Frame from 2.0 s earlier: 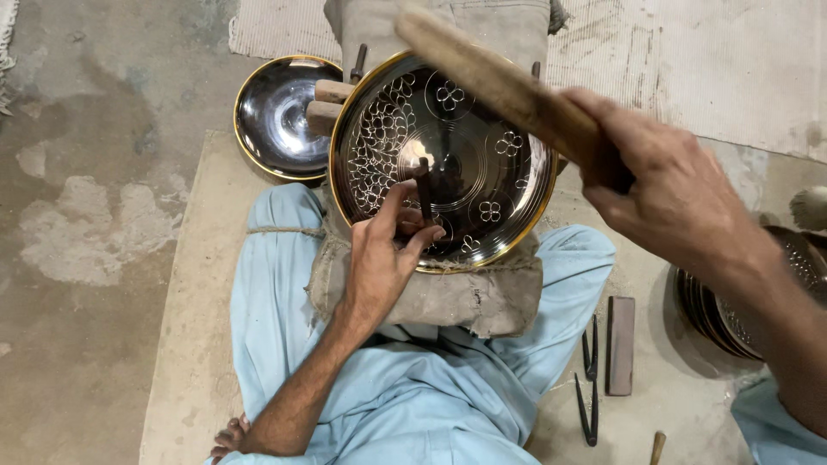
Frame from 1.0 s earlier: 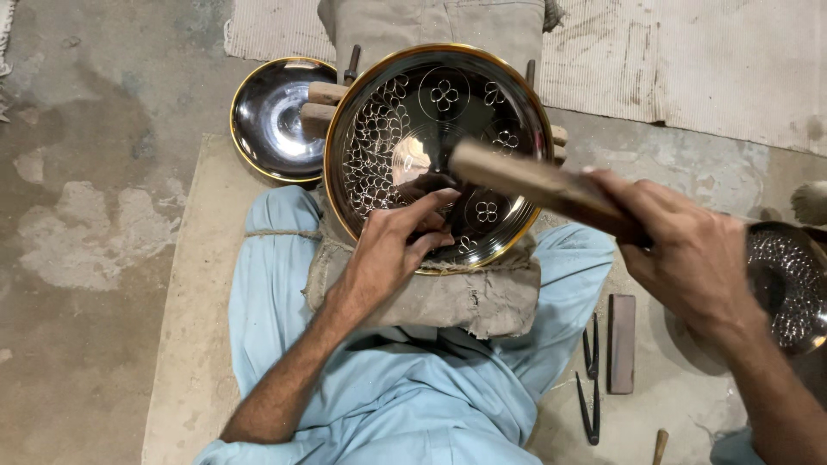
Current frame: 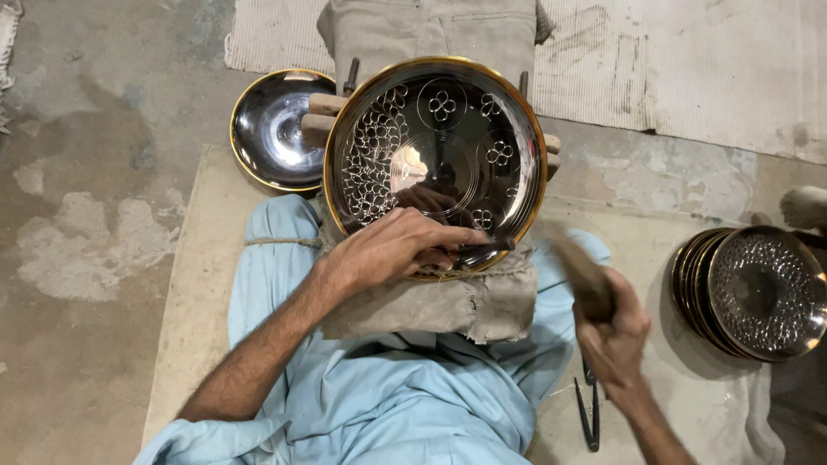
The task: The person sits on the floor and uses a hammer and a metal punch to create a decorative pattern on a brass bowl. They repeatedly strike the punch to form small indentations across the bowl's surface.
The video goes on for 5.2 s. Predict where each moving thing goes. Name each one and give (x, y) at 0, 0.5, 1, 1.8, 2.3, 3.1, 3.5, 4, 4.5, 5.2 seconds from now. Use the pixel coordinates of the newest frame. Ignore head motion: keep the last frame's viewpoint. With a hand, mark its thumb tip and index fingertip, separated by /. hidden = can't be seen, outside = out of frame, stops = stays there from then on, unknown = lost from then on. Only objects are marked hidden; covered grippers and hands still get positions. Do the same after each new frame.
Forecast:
wooden mallet stick: (581, 274) (604, 303) (607, 266) (582, 257) (567, 188) (520, 165) (484, 91) (485, 130) (512, 143) (546, 194)
small metal punch: (485, 247) (479, 261) (476, 219) (484, 235) (455, 211) (412, 198) (406, 201) (412, 200) (428, 198) (454, 207)
left hand: (446, 261)/(486, 232) (442, 261)/(483, 240) (454, 245)/(482, 204) (449, 247)/(486, 220) (444, 235)/(458, 193) (425, 226)/(406, 184) (430, 225)/(404, 186) (432, 226)/(409, 190) (437, 229)/(423, 186) (444, 238)/(452, 195)
right hand: (582, 301)/(601, 271) (576, 307)/(592, 291) (579, 306)/(619, 273) (591, 292)/(607, 261) (598, 244)/(616, 198) (581, 195)/(557, 144) (576, 155)/(553, 84) (578, 153)/(534, 107) (593, 172)/(557, 123) (612, 232)/(597, 185)

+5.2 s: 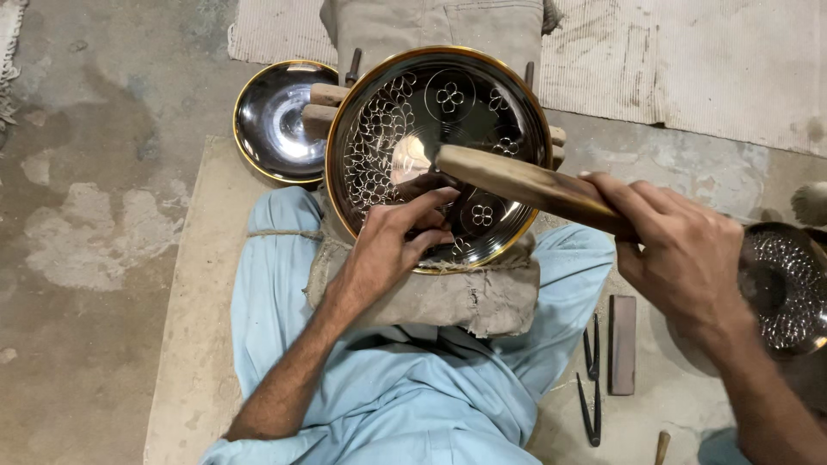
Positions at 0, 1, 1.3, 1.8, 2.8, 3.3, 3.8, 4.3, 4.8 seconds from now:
wooden mallet stick: (549, 191) (557, 245) (596, 261) (569, 266) (576, 240) (554, 184) (528, 150) (526, 131) (491, 90)
small metal punch: (457, 204) (478, 231) (483, 237) (472, 218) (478, 225) (460, 198) (429, 194) (415, 195) (416, 196)
left hand: (447, 235)/(455, 192) (455, 251)/(486, 215) (446, 253)/(483, 221) (447, 243)/(477, 208) (448, 236)/(486, 209) (445, 225)/(456, 182) (426, 221)/(422, 176) (430, 216)/(410, 174) (434, 219)/(412, 183)
right hand: (616, 229)/(601, 182) (592, 291)/(596, 262) (590, 301)/(603, 269) (587, 315)/(595, 279) (597, 285)/(613, 247) (609, 219)/(606, 170) (602, 183)/(562, 134) (601, 165)/(564, 111) (587, 158)/(553, 77)

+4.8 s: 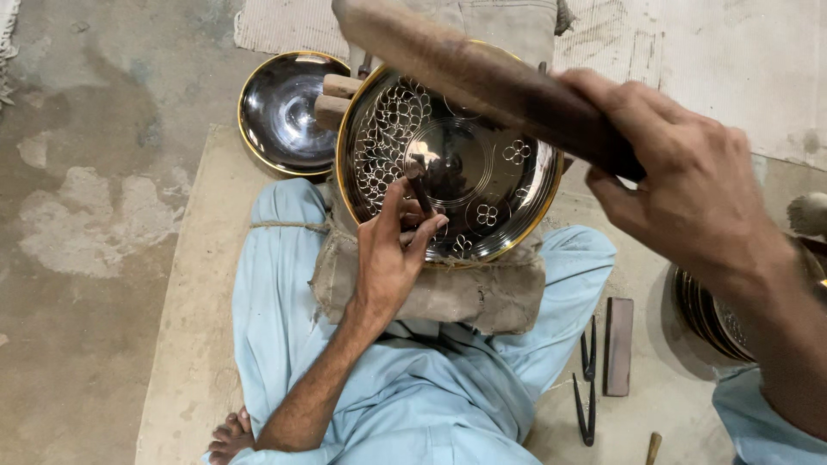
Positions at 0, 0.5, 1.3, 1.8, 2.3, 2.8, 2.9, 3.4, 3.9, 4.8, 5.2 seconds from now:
wooden mallet stick: (504, 90) (548, 86) (580, 130) (610, 154) (623, 182) (635, 233) (567, 240) (622, 245) (587, 249) (570, 229) (654, 135)
small metal punch: (421, 195) (434, 192) (451, 193) (468, 197) (469, 212) (489, 227) (483, 226) (489, 224) (484, 216) (481, 211) (471, 192)
left hand: (439, 218)/(418, 181) (446, 220)/(433, 178) (446, 224)/(447, 180) (456, 230)/(466, 181) (463, 238)/(480, 193) (461, 250)/(495, 211) (459, 251)/(490, 210) (456, 232)/(506, 218) (463, 239)/(503, 206) (451, 225)/(496, 194) (452, 222)/(466, 179)
right hand: (598, 162)/(568, 79) (597, 167)/(593, 84) (615, 192)/(616, 122) (613, 215)/(627, 155) (612, 239)/(628, 187) (609, 267)/(630, 231) (608, 286)/(611, 243) (587, 287)/(619, 265) (587, 293)/(616, 260) (606, 268)/(610, 236) (615, 240)/(650, 170)

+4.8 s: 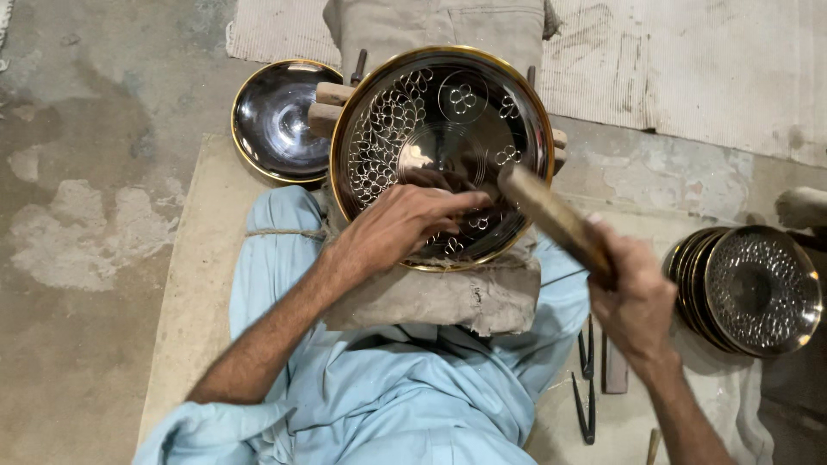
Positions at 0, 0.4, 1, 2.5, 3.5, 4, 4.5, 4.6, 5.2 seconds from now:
wooden mallet stick: (562, 226) (639, 129) (536, 154) (539, 144) (549, 163) (588, 136) (552, 179) (590, 153) (555, 208)
small metal punch: (473, 208) (463, 190) (424, 188) (422, 191) (453, 188) (457, 192) (458, 190) (462, 193) (466, 201)
left hand: (444, 222)/(487, 190) (445, 219)/(458, 176) (431, 212)/(416, 168) (438, 212)/(417, 172) (447, 217)/(450, 172) (448, 223)/(454, 174) (448, 221)/(456, 176) (451, 223)/(457, 177) (454, 236)/(472, 187)
right hand: (599, 263)/(601, 231) (605, 234)/(636, 164) (610, 173)/(558, 139) (602, 157)/(550, 118) (608, 190)/(596, 149) (625, 198)/(632, 135) (608, 209)/(597, 169) (607, 208)/(613, 154) (606, 259)/(600, 206)

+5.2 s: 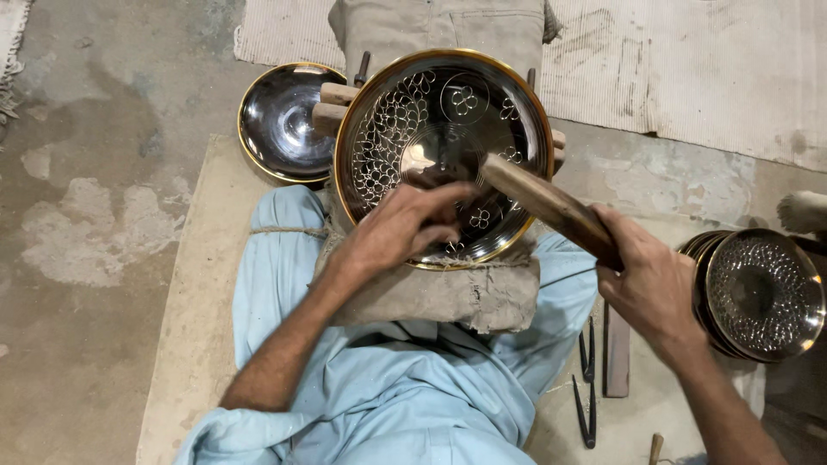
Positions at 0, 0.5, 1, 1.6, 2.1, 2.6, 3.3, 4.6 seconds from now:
wooden mallet stick: (556, 211) (609, 230) (578, 232) (591, 231) (581, 174) (529, 139) (479, 93) (535, 143)
small metal punch: (468, 203) (487, 215) (491, 216) (483, 216) (465, 193) (434, 181) (412, 183) (414, 194)
left hand: (455, 237)/(473, 189) (465, 231)/(506, 205) (464, 231)/(500, 204) (458, 229)/(498, 202) (446, 216)/(470, 174) (430, 206)/(427, 162) (429, 203)/(403, 171) (433, 207)/(402, 175)
right hand: (606, 261)/(600, 208) (591, 265)/(618, 243) (579, 286)/(609, 245) (594, 265)/(610, 242) (601, 226)/(620, 184) (600, 181)/(582, 127) (575, 148)/(543, 71) (578, 141)/(515, 113)

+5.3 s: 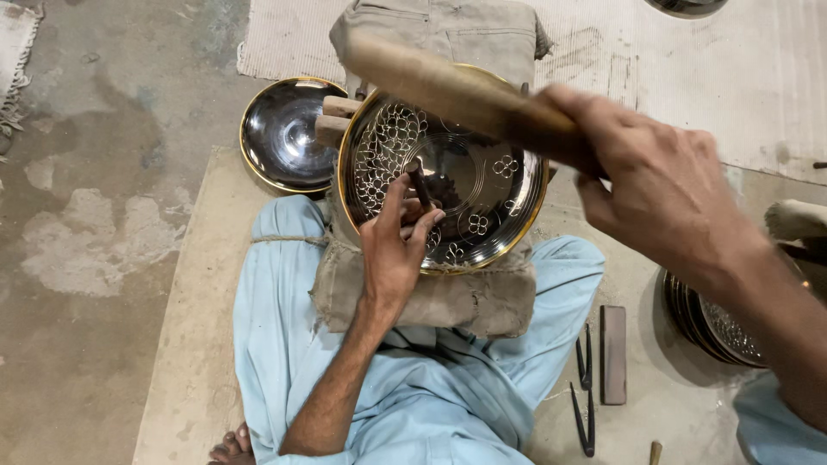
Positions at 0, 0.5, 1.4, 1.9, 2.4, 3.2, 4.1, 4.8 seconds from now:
wooden mallet stick: (485, 106) (542, 149) (644, 266) (590, 264) (554, 264) (596, 204) (582, 135) (528, 137)
small metal punch: (420, 190) (425, 184) (496, 222) (490, 222) (490, 231) (470, 199) (434, 177) (409, 184)
left hand: (437, 213)/(415, 175) (430, 202)/(424, 166) (466, 226)/(503, 212) (464, 233)/(504, 211) (459, 229)/(503, 219) (446, 221)/(471, 180) (436, 203)/(434, 164) (431, 199)/(412, 172)
right hand: (593, 161)/(550, 100) (622, 196)/(602, 135) (575, 281)/(596, 271) (579, 292)/(599, 279) (572, 289)/(580, 275) (581, 245)/(622, 214) (595, 200)/(593, 129) (598, 178)/(559, 109)

